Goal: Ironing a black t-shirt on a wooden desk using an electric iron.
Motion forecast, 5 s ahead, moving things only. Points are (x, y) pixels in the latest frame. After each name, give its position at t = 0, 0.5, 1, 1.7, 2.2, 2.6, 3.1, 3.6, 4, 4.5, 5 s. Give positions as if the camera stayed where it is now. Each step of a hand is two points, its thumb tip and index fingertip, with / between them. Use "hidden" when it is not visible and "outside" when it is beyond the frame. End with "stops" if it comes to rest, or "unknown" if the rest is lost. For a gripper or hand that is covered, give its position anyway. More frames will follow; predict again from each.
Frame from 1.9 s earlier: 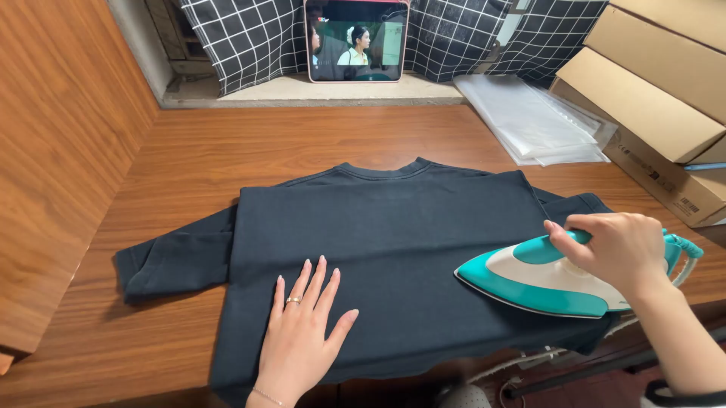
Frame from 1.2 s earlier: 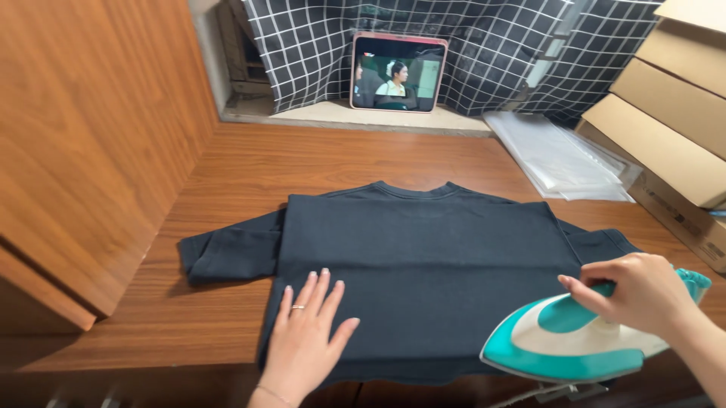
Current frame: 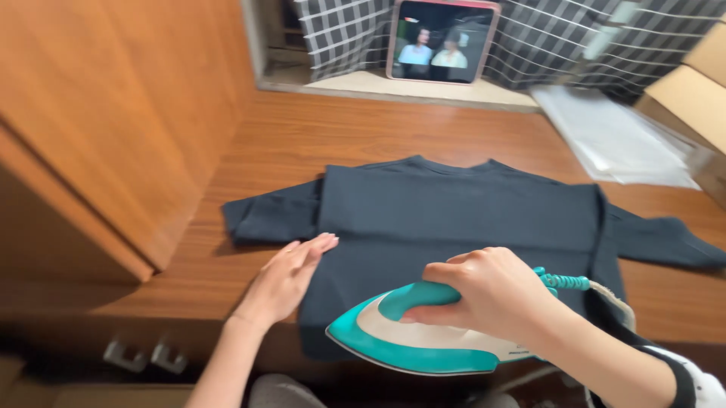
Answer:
teal and white electric iron: (437, 332) outside outside (619, 292) (633, 289) (637, 292) (643, 334) (414, 276) (399, 288) (404, 319) (583, 291)
left hand: (319, 250)/(338, 243) (505, 296)/(489, 278) outside (447, 286)/(440, 258) (449, 286)/(441, 257) (449, 286)/(441, 256) (439, 287)/(436, 264) (280, 285)/(293, 254) (318, 235)/(333, 239) (315, 235)/(337, 243) (432, 271)/(436, 254)
right hand: (406, 316)/(454, 299) outside outside (598, 248)/(616, 251) (622, 243)/(635, 249) (623, 246)/(636, 248) (610, 277)/(644, 293) (375, 238)/(413, 226) (368, 260)/(405, 255) (377, 309)/(409, 284) (554, 250)/(591, 260)

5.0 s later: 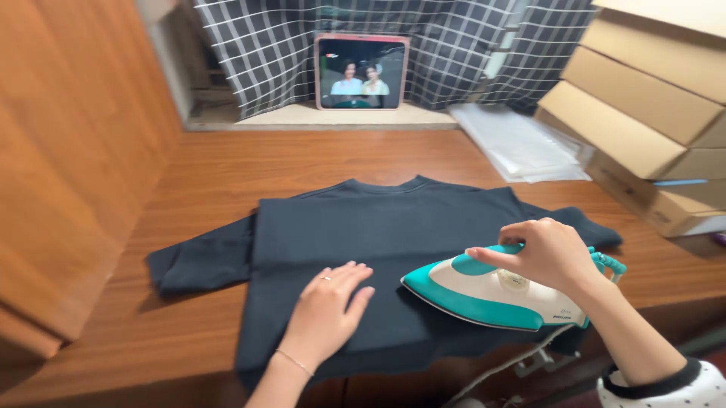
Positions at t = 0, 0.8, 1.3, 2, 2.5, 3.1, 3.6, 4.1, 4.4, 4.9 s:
teal and white electric iron: (503, 288) (509, 285) (507, 282) (506, 287) (502, 284) (445, 225) (449, 226) (452, 227) (455, 222) (453, 221)
left hand: (369, 292)/(372, 274) (409, 301)/(406, 271) (409, 300)/(406, 270) (410, 299)/(406, 270) (410, 301)/(405, 269) (414, 296)/(397, 258) (415, 296)/(402, 263) (417, 296)/(405, 266) stops
right hand: (473, 254)/(506, 258) (488, 241)/(517, 258) (485, 239)/(512, 253) (485, 246)/(521, 262) (484, 240)/(518, 255) (416, 187)/(449, 200) (426, 183)/(450, 185) (431, 190)/(450, 189) (434, 177)/(456, 180) (433, 181)/(454, 181)

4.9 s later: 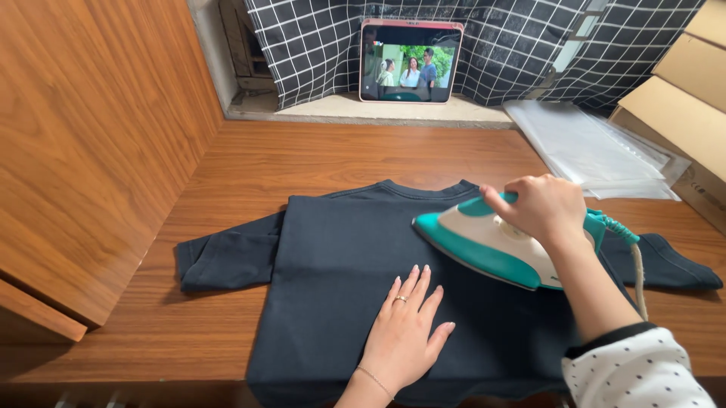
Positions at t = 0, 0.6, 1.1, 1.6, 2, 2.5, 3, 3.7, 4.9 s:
teal and white electric iron: (503, 239) (508, 291) (356, 251) (374, 232) (383, 227) (390, 233) (388, 233) (389, 232) (494, 237)
left hand: (451, 324)/(442, 289) (512, 221)/(514, 234) (397, 226)/(363, 238) (389, 212)/(370, 204) (397, 204)/(380, 192) (402, 212)/(385, 201) (401, 214)/(385, 202) (400, 210)/(387, 202) (514, 220)/(510, 192)
right hand: (483, 192)/(509, 193) (500, 205)/(504, 196) (569, 238)/(575, 235) (614, 259)/(603, 257) (619, 262)/(607, 262) (622, 263)/(609, 264) (623, 264)/(611, 265) (621, 264)/(610, 264) (619, 259)/(604, 260)

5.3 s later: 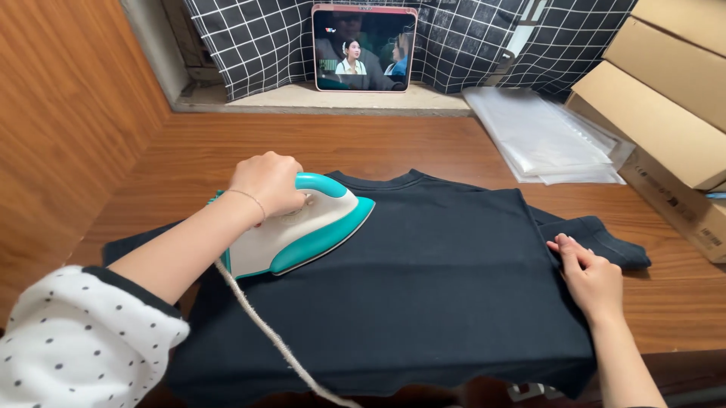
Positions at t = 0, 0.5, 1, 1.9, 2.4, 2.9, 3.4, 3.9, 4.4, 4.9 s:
teal and white electric iron: (295, 227) (448, 210) (363, 213) (451, 236) (343, 225) (204, 227) (388, 317) (376, 315) (239, 347) (468, 303)
left hand: (298, 201)/(294, 188) (457, 178)/(454, 167) (374, 170)/(372, 167) (473, 210)/(469, 195) (359, 195)/(350, 180) (218, 198)/(192, 192) (402, 285)/(404, 270) (378, 277)/(391, 275) (278, 323)/(227, 320) (533, 276)/(484, 281)
right hand: (560, 239)/(553, 240) (553, 236)/(544, 235) (555, 238)/(548, 235) (558, 239)/(547, 239) (560, 239)/(546, 239) (556, 237)/(546, 242) (555, 236)/(544, 238) (553, 236)/(544, 239) (556, 240)/(549, 244) (570, 265)/(570, 248)

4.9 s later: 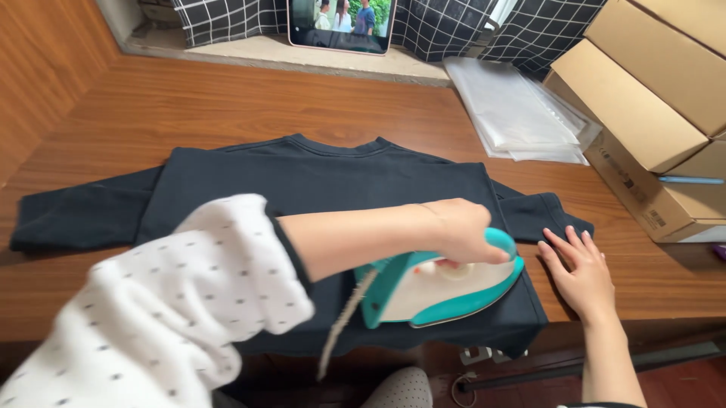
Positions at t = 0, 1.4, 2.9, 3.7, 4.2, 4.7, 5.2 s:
teal and white electric iron: (442, 281) (421, 287) (333, 290) (362, 285) (359, 287) (57, 301) (329, 290)
left hand: (509, 257)/(461, 260) (480, 251)/(438, 271) (387, 266)/(348, 266) (416, 273)/(373, 266) (414, 268)/(371, 264) (111, 274)/(51, 293) (386, 273)/(339, 266)

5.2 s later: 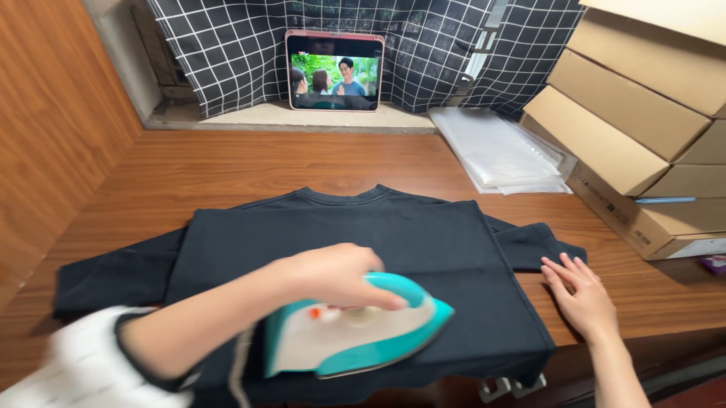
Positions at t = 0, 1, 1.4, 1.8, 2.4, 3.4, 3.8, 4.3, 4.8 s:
teal and white electric iron: (354, 325) (143, 362) (348, 328) (421, 324) (119, 376) (405, 325) (152, 364) (304, 335) (452, 319)
left hand: (403, 306)/(360, 303) (192, 331)/(138, 353) (398, 306)/(352, 305) (474, 303)/(427, 301) (173, 340)/(110, 358) (459, 295)/(414, 291) (196, 332)/(157, 358) (352, 300)/(300, 313) (512, 295)/(462, 293)

